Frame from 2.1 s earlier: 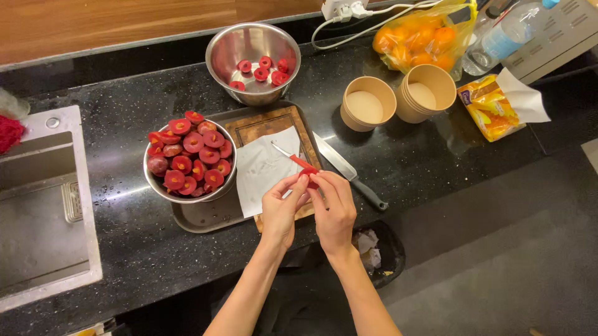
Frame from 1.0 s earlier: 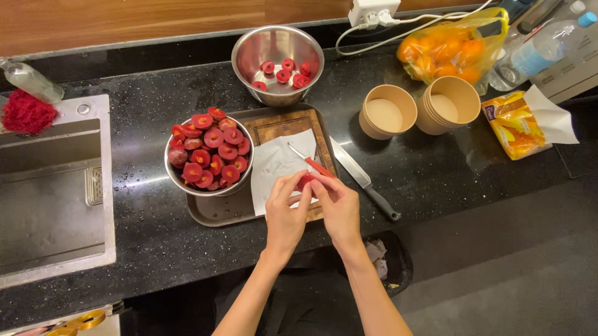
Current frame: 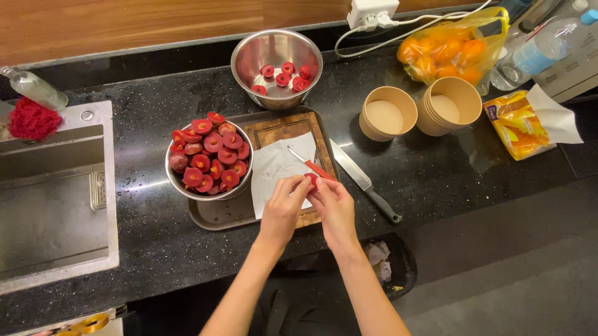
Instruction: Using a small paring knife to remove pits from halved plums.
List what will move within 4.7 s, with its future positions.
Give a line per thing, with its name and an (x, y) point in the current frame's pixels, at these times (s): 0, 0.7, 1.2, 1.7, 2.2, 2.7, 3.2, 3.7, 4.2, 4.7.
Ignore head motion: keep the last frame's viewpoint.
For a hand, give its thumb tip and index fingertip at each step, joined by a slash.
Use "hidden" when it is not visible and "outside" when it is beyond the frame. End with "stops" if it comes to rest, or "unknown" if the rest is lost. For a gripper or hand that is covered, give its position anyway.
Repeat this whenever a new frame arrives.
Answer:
bright red plum half: (311, 180) (323, 161) (331, 173) (333, 173) (336, 171) (339, 169) (441, 215) (345, 172) (294, 135) (294, 135)
left hand: (304, 196)/(309, 179) (318, 168)/(314, 156) (317, 181)/(323, 168) (329, 191)/(326, 180) (329, 181)/(332, 173) (323, 166)/(317, 178) (400, 259)/(395, 261) (336, 220)/(334, 220) (252, 175)/(232, 159) (310, 195)/(301, 178)
right hand: (322, 181)/(317, 179) (336, 167)/(327, 157) (337, 154)/(320, 144) (347, 157)/(344, 132) (327, 169)/(338, 129) (329, 161)/(332, 143) (455, 203)/(438, 195) (335, 172)/(336, 165) (314, 151)/(318, 149) (331, 187)/(333, 177)

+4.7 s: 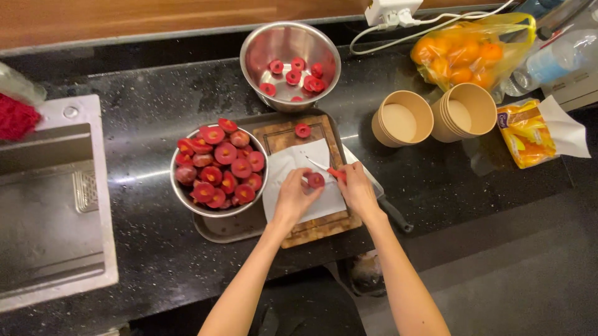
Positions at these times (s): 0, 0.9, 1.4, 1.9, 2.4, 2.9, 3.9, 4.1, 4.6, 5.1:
red-handled paring knife: (332, 172) (343, 165) (338, 162) (337, 167) (335, 168) stops
dark red plum half: (316, 180) (316, 162) stops
left hand: (321, 189)/(311, 171) (319, 175)/(312, 155) (319, 175)/(312, 156) (320, 173)/(311, 156) (315, 176)/(306, 151) (317, 175)/(309, 158) (315, 175)/(313, 158) (317, 174)/(311, 158) (315, 176)/(308, 155) (317, 174)/(313, 159)
right hand: (339, 179)/(341, 169) (341, 174)/(344, 173) (337, 174)/(343, 175) (336, 178)/(340, 181) (334, 176)/(338, 179) (329, 173)/(334, 179) stops

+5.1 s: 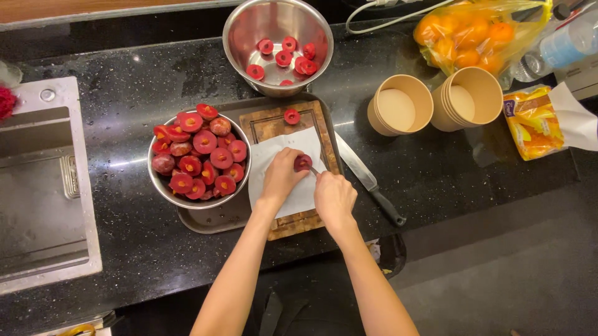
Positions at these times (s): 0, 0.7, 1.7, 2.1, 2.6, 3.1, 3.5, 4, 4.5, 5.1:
red-handled paring knife: (317, 174) (329, 172) (329, 183) (329, 160) (311, 158) (330, 118) (397, 156) (430, 169) (315, 164) (333, 176)
dark red plum half: (303, 163) (314, 163) (313, 161) (314, 164) (317, 168) (308, 129) (317, 124) stops
left hand: (307, 172)/(303, 156) (313, 174)/(307, 158) (304, 157)/(300, 155) (303, 156)/(297, 152) (321, 197)/(317, 189) (310, 191)/(305, 185) (364, 237)/(363, 238) (344, 209)/(347, 209) (240, 171)/(217, 155) (311, 198)/(307, 177)
right hand: (318, 175)/(324, 183) (335, 176)/(339, 181) (323, 193)/(329, 195) (320, 166)/(326, 159) (314, 173)/(314, 160) (310, 127)/(316, 125) (390, 164)/(378, 164) (432, 179)/(412, 174) (319, 171)/(311, 171) (332, 186)/(329, 185)

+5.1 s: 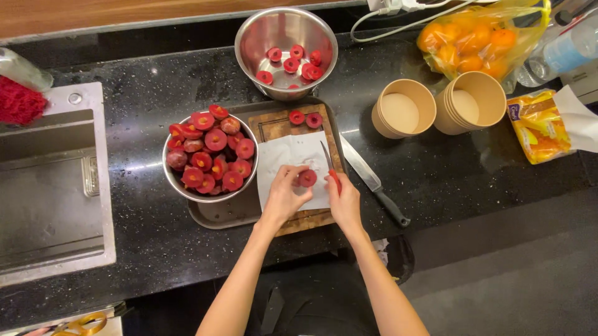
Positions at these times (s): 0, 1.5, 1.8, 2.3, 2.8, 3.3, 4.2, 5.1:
red-handled paring knife: (331, 169) (315, 181) (314, 181) (315, 179) (315, 177) (319, 177) stops
right hand: (330, 178)/(328, 178) (317, 185)/(325, 190) (316, 183)/(323, 191) (317, 182)/(325, 190) (320, 180)/(326, 187) (321, 181)/(327, 188) stops

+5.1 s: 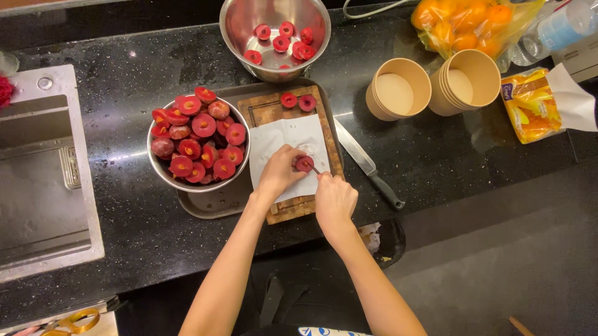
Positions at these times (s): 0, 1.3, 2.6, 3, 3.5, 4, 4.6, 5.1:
red-handled paring knife: (317, 172) (319, 172) (319, 172) (324, 175) (357, 158) (361, 155) (344, 147) (352, 150)
red plum half: (304, 163) (306, 165) (308, 166) (306, 166) (336, 166) (346, 167) (326, 163) (331, 159)
left hand: (305, 175)/(305, 157) (307, 176)/(307, 155) (313, 176)/(308, 160) (312, 176)/(305, 159) (336, 181)/(329, 159) (343, 180)/(343, 163) (314, 176)/(320, 161) (327, 170)/(327, 157)
right hand: (320, 175)/(327, 183) (323, 175)/(327, 181) (320, 175)/(326, 182) (333, 181)/(339, 191) (344, 172)/(336, 164) (347, 168)/(343, 161) (332, 161)/(320, 160) (336, 161)/(323, 161)

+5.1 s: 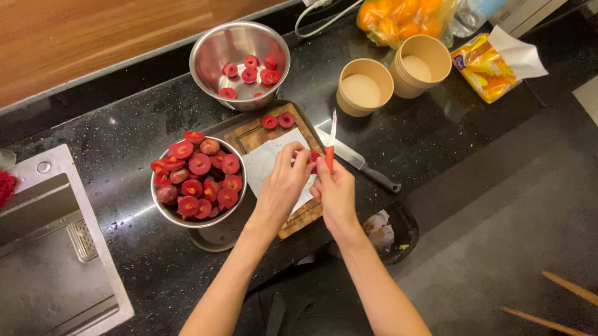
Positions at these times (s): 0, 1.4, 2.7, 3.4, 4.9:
red-handled paring knife: (331, 146) (353, 119) (365, 124) (347, 120) (324, 151)
red plum half: (315, 159) (338, 144) (339, 133) (319, 142) (308, 148)
left hand: (314, 169)/(310, 158) (328, 150)/(326, 133) (333, 139)/(327, 133) (305, 150)/(298, 139) (302, 156)/(304, 145)
right hand: (320, 159)/(309, 163) (354, 129)/(331, 143) (350, 135)/(333, 120) (335, 131)/(313, 127) (312, 161)/(319, 151)

